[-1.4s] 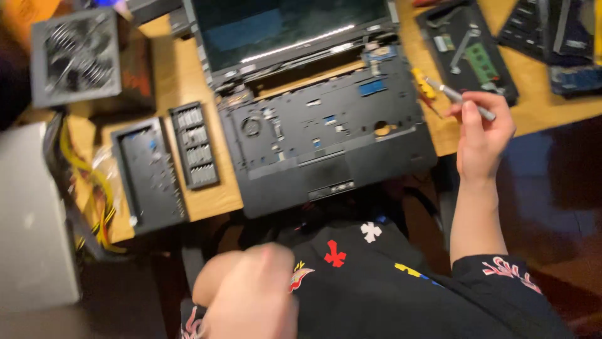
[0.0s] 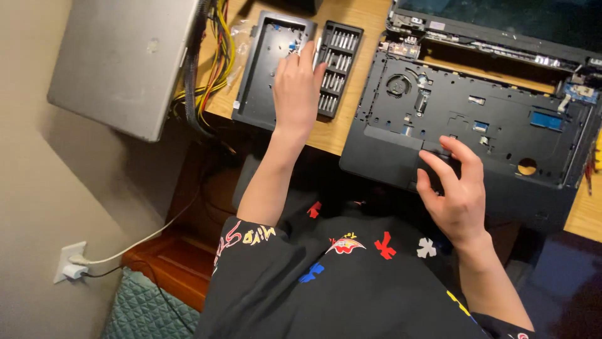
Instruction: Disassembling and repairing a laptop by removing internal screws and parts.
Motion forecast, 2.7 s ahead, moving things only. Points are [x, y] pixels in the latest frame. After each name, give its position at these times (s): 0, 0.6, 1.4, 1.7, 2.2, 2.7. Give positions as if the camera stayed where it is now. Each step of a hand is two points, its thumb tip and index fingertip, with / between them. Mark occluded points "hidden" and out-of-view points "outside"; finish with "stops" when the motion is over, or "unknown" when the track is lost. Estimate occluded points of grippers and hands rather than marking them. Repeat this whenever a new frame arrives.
silver precision screwdriver: [315, 58] [329, 57] [336, 64] stops
left hand: [324, 65]/[313, 47] [335, 62]/[327, 54] [371, 83]/[369, 62] [450, 175]/[473, 154] [458, 218]/[500, 177] [428, 196]/[461, 171]
right hand: [422, 172]/[426, 154] [428, 169]/[430, 156] [457, 188]/[462, 177] outside outside [538, 200]/[544, 192]

